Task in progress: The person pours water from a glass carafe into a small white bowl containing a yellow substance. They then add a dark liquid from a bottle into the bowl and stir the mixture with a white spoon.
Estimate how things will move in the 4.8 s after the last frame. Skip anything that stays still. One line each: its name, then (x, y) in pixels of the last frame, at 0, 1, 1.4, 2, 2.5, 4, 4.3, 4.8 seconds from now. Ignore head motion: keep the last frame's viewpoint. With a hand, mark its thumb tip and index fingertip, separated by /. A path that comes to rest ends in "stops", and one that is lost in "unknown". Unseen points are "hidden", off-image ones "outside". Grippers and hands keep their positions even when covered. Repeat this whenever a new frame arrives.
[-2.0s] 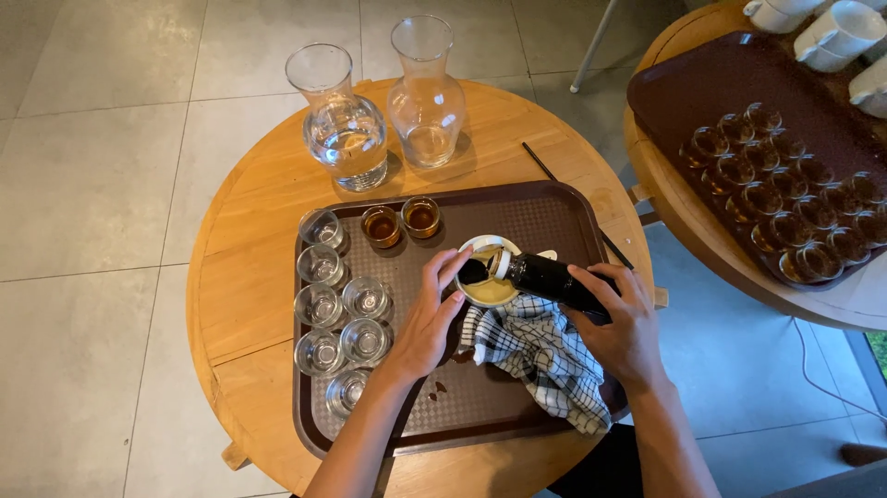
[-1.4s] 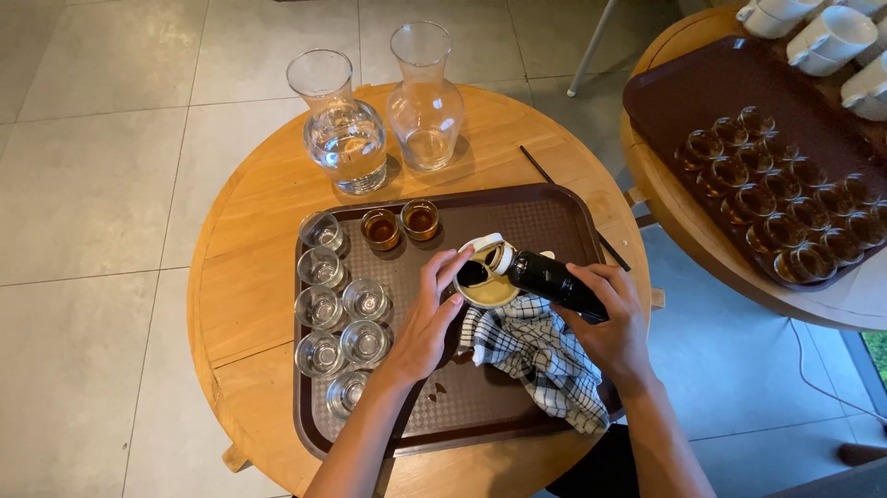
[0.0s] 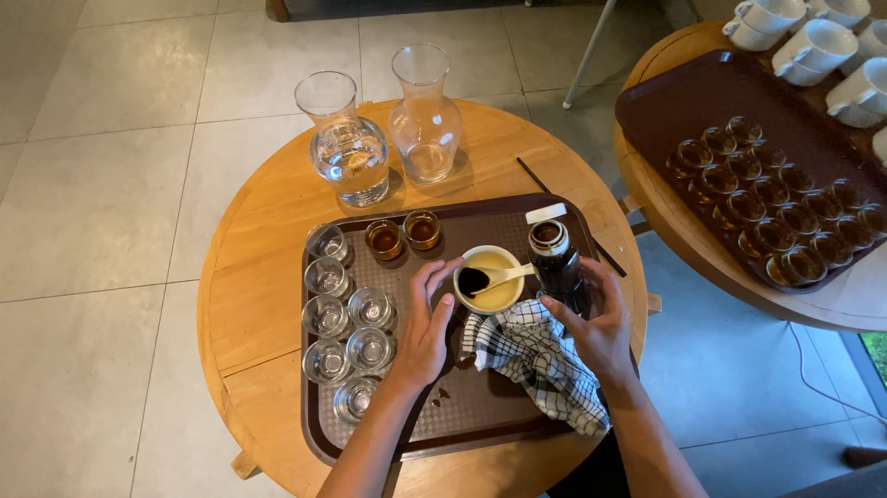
bottle of dark liquid with white flip cap: (559, 270) (521, 123) (498, 149) stops
black and white checkered cloth: (541, 361) (541, 361) (541, 361) (541, 361) (541, 361) (540, 354) (554, 353) (565, 364)
left hand: (446, 295)/(445, 265) (463, 305)/(455, 263) (465, 309)/(457, 270) (464, 314)/(456, 273) (464, 317)/(459, 276) (467, 383)/(463, 380) (486, 386)/(488, 378) (527, 395)/(526, 366)
right hand: (536, 300)/(574, 257) (499, 151)/(531, 118) (478, 169)/(507, 134) (501, 135)/(504, 100) (502, 143)/(500, 105) (593, 350)/(590, 343) (617, 344)/(612, 337) (571, 291)/(592, 275)

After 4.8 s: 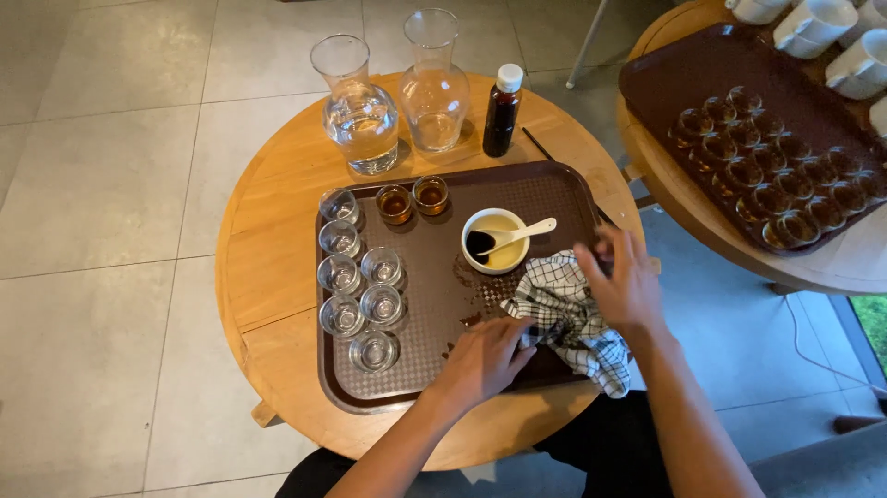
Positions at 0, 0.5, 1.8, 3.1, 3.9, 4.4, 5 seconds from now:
left hand: (532, 348)/(531, 322) (488, 297)/(476, 271) (473, 288)/(456, 254) stops
right hand: (576, 250)/(596, 237) (518, 229)/(512, 223) (512, 226)/(513, 228) (511, 224)/(512, 226) (520, 225)/(522, 231) (513, 219)/(514, 225) (516, 218)/(515, 224)

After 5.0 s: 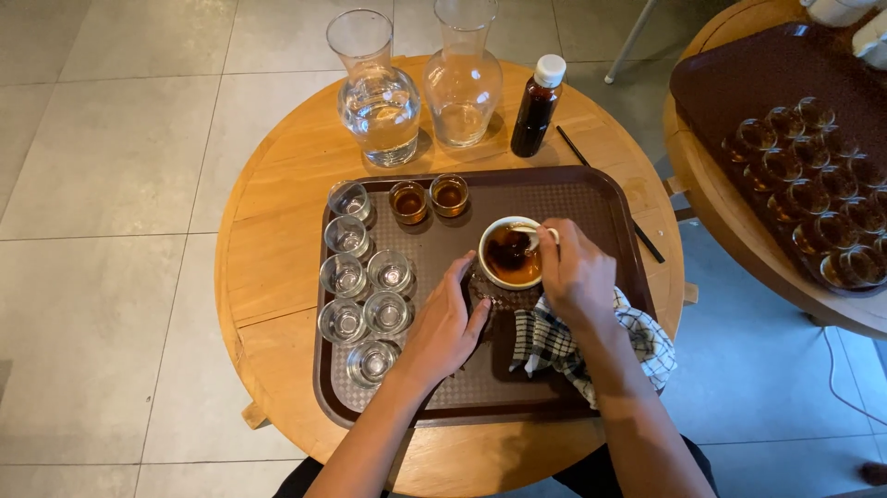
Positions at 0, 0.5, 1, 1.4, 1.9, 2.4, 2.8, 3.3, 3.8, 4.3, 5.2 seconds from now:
white spoon: (531, 232) (519, 241) (526, 255) (533, 235) (533, 244) (535, 250) (532, 238) (541, 255) (524, 246) (545, 240) (537, 237)
right hand: (541, 232)/(540, 237) (522, 236)/(523, 237) (537, 242)/(536, 247) (544, 234)/(542, 235) (541, 241)/(540, 244) (545, 239)/(546, 246) (537, 235)/(538, 236) (549, 239)/(551, 246) (540, 234)/(536, 244) (556, 227)/(558, 235) (547, 227)/(549, 233)

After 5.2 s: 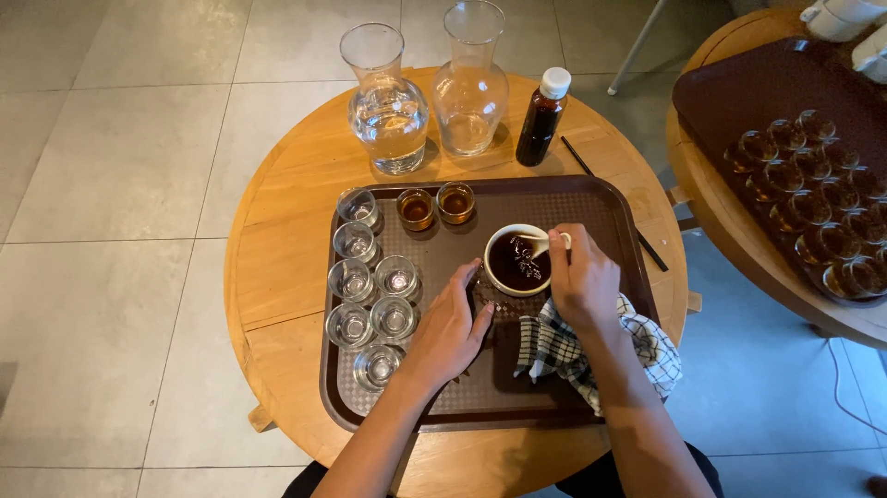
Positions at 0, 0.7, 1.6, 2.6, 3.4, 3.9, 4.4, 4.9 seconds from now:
white spoon: (542, 243) (545, 244) (535, 245) (529, 253) (532, 245) (547, 251) (533, 261) (536, 248)
left hand: (490, 307)/(473, 265) (490, 308)/(472, 267) (489, 308)/(471, 269) (490, 306)/(485, 269) (469, 290)/(479, 278) (479, 287)/(477, 264) (484, 293)/(464, 255) (487, 296)/(464, 254)

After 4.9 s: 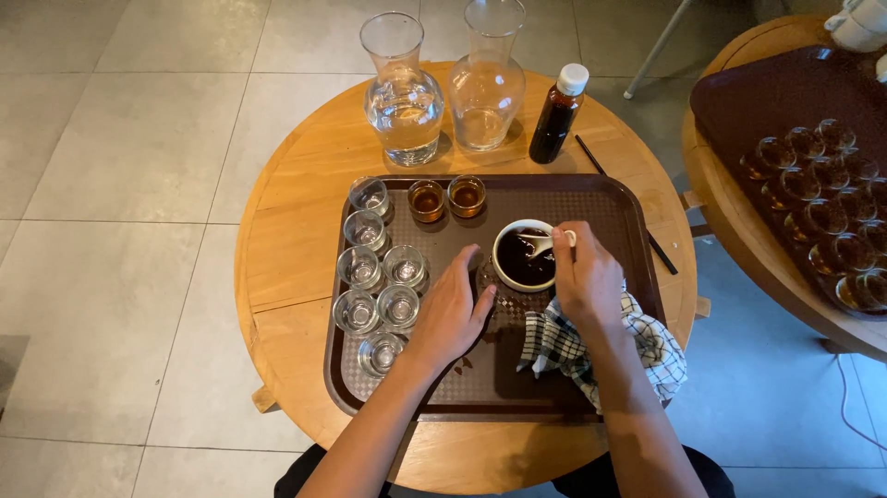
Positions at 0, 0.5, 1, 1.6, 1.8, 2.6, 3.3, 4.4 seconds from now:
white spoon: (545, 243) (563, 248) (543, 255) (544, 244) (546, 256) (544, 257) (541, 252) (561, 252)
right hand: (558, 231)/(557, 241) (574, 232)/(576, 241) (557, 239)/(559, 248) (557, 234)/(558, 243) (559, 238)/(562, 249) (558, 238)/(557, 247) (555, 237)/(554, 244) (574, 233)/(575, 243)

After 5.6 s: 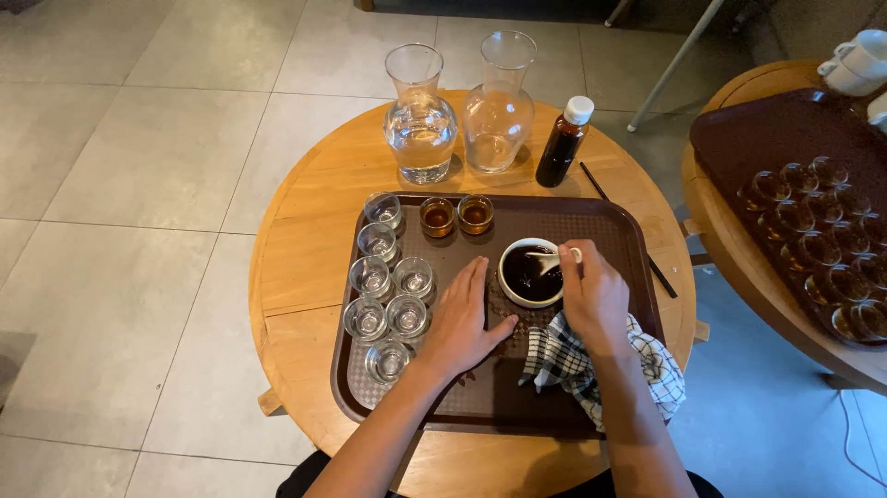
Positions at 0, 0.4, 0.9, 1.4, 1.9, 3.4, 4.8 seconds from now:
white spoon: (553, 260) (555, 274) (587, 256) (554, 255) (549, 274) (558, 274) (565, 270)
right hand: (563, 250)/(563, 257) (562, 258)/(563, 266) (614, 245)/(604, 249) (557, 260)/(557, 257) (556, 262)/(556, 268) (565, 257)/(567, 267) (576, 252)/(576, 266)

